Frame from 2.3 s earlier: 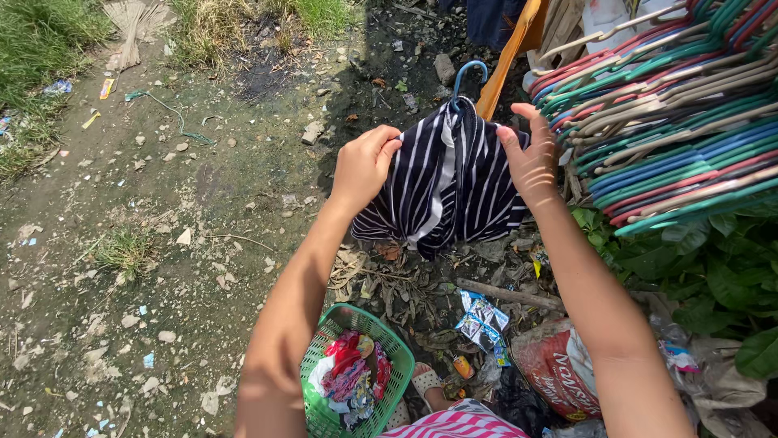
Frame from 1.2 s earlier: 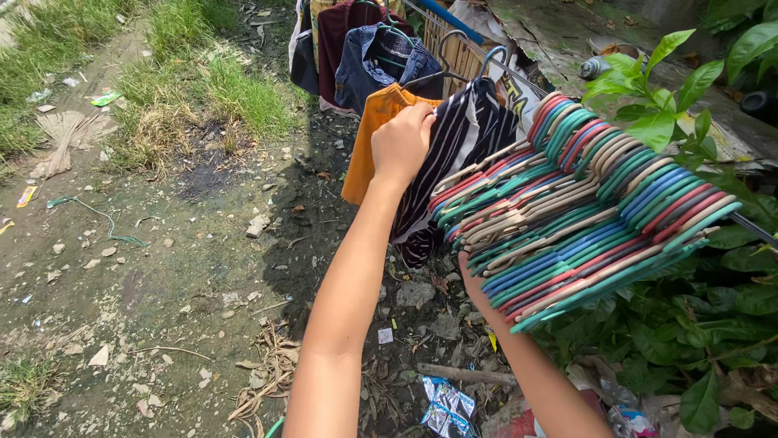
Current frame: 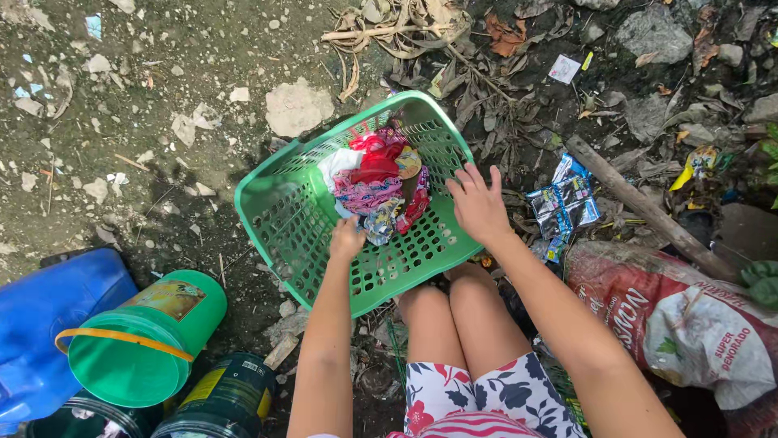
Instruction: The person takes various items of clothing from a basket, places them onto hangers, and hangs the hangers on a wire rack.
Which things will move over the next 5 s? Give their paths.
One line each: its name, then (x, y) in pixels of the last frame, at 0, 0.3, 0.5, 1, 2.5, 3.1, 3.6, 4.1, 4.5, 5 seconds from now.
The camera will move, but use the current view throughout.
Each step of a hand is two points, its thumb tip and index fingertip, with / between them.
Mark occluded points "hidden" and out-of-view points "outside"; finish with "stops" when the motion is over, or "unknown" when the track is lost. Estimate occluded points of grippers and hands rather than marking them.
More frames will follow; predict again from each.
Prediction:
red pants: (377, 163) (388, 163) (387, 184) (377, 175) outside outside outside outside outside outside
left hand: (366, 233)/(356, 217) (392, 191)/(375, 168) (398, 217)/(395, 212) (384, 214)/(375, 213) unknown
right hand: (456, 203)/(452, 183) (463, 212)/(455, 188) (458, 216)/(450, 194) (447, 243)/(446, 222) unknown

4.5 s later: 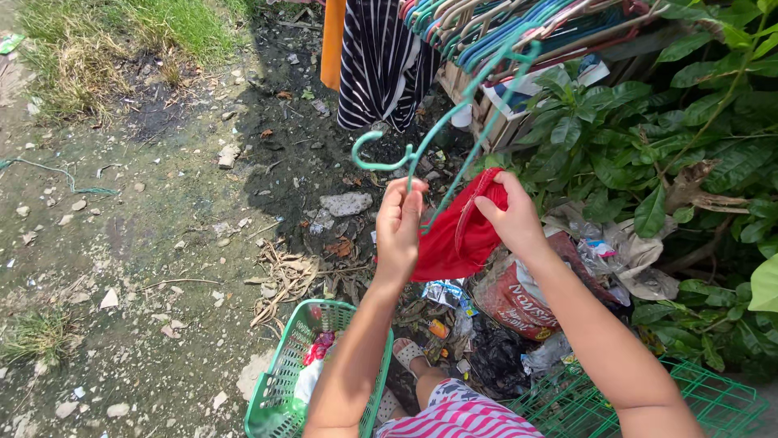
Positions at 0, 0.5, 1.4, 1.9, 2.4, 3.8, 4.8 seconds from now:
red pants: (462, 237) (427, 260) (316, 295) (240, 391) outside (262, 420) (417, 75)
green plastic hanger: (452, 134) (414, 207) (298, 284) (218, 395) outside (241, 412) outside
left hand: (428, 193)/(435, 188) (391, 251)/(400, 257) (269, 320)/(271, 307) outside outside outside outside
right hand: (478, 199)/(483, 179) (454, 181)/(428, 189) (336, 274)/(327, 264) (241, 335)/(228, 339) outside (265, 364)/(257, 362) (491, 171)/(494, 151)

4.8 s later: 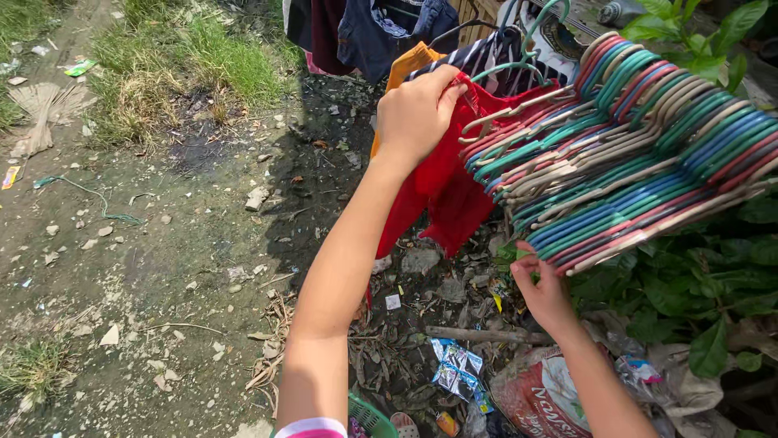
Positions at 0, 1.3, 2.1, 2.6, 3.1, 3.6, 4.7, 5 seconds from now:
green plastic hanger: (517, 67) hidden hidden hidden hidden hidden (537, 45) (537, 45)
yellow printed garment: (320, 415) (320, 415) (316, 420) (269, 423) (277, 429) (406, 403) (521, 404) (534, 392)
beige plastic hanger: (669, 223) hidden hidden hidden hidden hidden (706, 127) (702, 128)
left hand: (462, 85)/(455, 80) outside (339, 432)/(342, 437) outside/(226, 420) outside/(162, 421) outside (668, 162)/(673, 159) (661, 149)/(666, 143)
right hand: (515, 271)/(520, 249) (363, 390)/(346, 386) (365, 393)/(353, 386) (326, 375)/(310, 383) (384, 396)/(356, 390) (474, 303)/(472, 296) (538, 328)/(543, 312) (547, 338)/(567, 321)

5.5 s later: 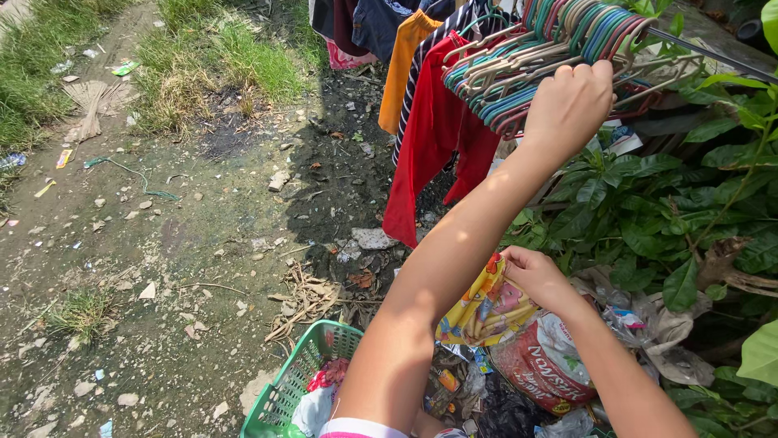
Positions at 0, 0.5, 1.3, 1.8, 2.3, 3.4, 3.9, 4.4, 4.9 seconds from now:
yellow printed garment: (486, 307) (500, 305) (443, 257) (417, 268) (397, 260) (400, 271) (420, 270) (425, 257) (387, 232)
beige plastic hanger: (644, 75) (626, 76) (349, 200) (331, 244) (378, 244) (447, 245) (434, 249) (433, 238) (399, 207)
left hand: (592, 81)/(590, 80) (571, 79)/(571, 74) (388, 257)/(380, 254) (344, 263)/(347, 262) (344, 256)/(345, 251) (358, 243)/(360, 242) (381, 248)/(378, 241) (353, 255)/(357, 248) (316, 240)/(327, 227)
right hand: (497, 262)/(493, 272) (523, 271)/(518, 271) (454, 217)/(440, 217) (460, 222)/(460, 216) (476, 213)/(478, 209) (471, 249)/(474, 238) (459, 254)/(466, 246) (510, 207)/(502, 209) (451, 237)/(472, 207)

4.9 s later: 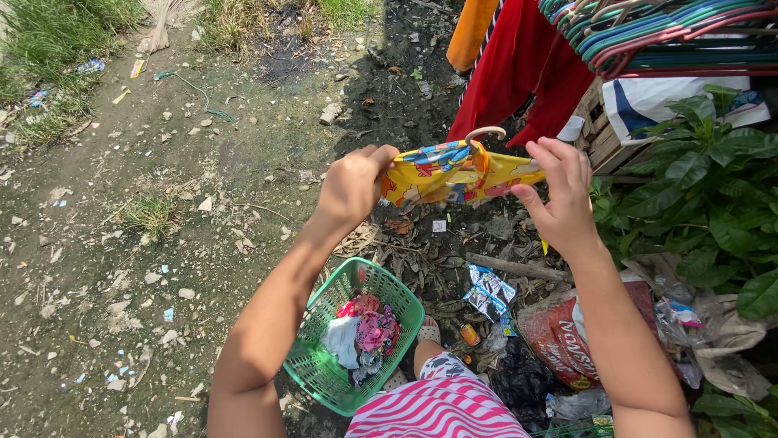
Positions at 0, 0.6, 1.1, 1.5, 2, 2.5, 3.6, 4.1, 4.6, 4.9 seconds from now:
yellow printed garment: (456, 174) (486, 201) (450, 207) (449, 193) (392, 87) outside hidden hidden hidden hidden
beige plastic hanger: (474, 148) (491, 176) (469, 161) (465, 165) (409, 36) outside hidden hidden hidden hidden
pink printed garment: (377, 328) (377, 328) (377, 328) (377, 328) (377, 328) (377, 328) (377, 328) (377, 328) (402, 311) (395, 301)
left hand: (380, 173)/(393, 161) (427, 192)/(437, 178) (411, 181)/(414, 164) (397, 189)/(397, 182) (347, 73)/(341, 84) outside (328, 308)/(327, 307) (370, 342)/(351, 339) (382, 297)/(385, 288) (359, 291)/(368, 282)
right hand: (525, 189)/(556, 158) (555, 170)/(561, 173) (512, 174)/(506, 161) (509, 169)/(508, 159) (546, 137)/(551, 122) (498, 155)/(501, 140) (394, 258)/(388, 240) (390, 296)/(383, 285) (390, 281)/(385, 279) (394, 308)/(390, 309)

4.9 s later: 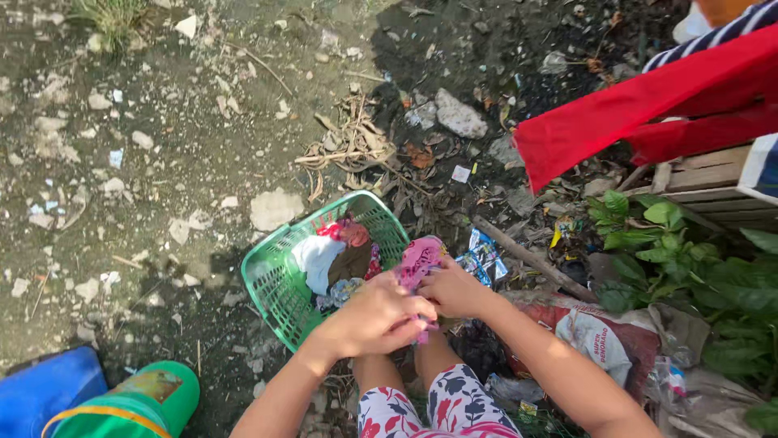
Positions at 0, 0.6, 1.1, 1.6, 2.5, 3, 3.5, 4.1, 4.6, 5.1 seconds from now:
pink printed garment: (418, 268) (457, 250) (457, 250) (467, 235) (607, 228) (690, 275) outside (636, 317) (649, 238) (497, 193)
left hand: (416, 335)/(430, 323) (429, 297)/(436, 282) (465, 236)/(474, 229) (470, 224)/(474, 216) (582, 199)/(570, 194) (765, 257)/(729, 252) (706, 371)/(728, 393) (599, 288)/(613, 249) (565, 204)/(570, 194) (527, 158)/(522, 152)
right hand: (427, 312)/(421, 306) (496, 309)/(504, 297) (457, 291)/(463, 278) (473, 259)/(474, 257) (698, 234)/(722, 232) outside outside (764, 434)/(729, 401) outside (511, 344)/(549, 333)

